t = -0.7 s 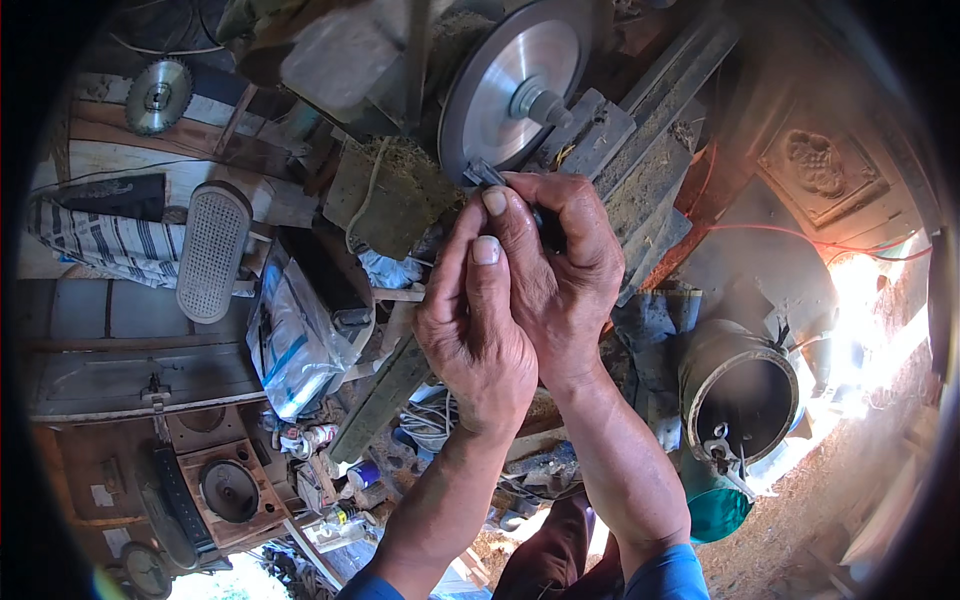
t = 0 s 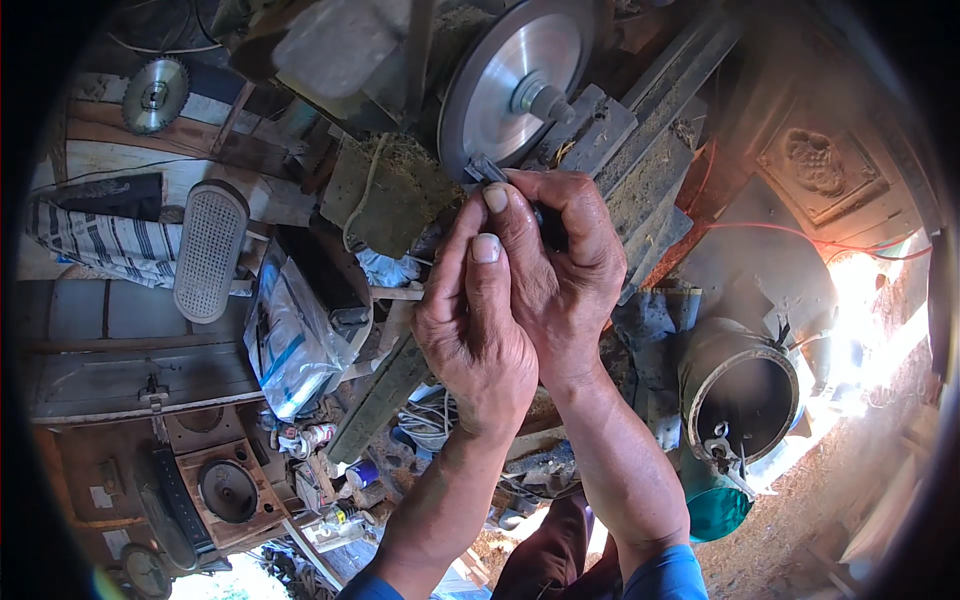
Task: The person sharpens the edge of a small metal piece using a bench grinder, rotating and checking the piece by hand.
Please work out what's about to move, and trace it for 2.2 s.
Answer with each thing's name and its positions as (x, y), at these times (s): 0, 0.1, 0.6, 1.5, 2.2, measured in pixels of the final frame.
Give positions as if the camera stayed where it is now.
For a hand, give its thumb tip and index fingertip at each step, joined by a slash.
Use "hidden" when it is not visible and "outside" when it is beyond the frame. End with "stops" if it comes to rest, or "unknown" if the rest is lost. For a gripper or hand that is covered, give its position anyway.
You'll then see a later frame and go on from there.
small metal piece: (486, 171) (485, 171) (497, 170) (625, 526) (657, 572)
right hand: (499, 198)/(511, 189) (500, 197)/(512, 189) (506, 208)/(523, 197) (637, 513)/(599, 531) (677, 565)/(641, 563)

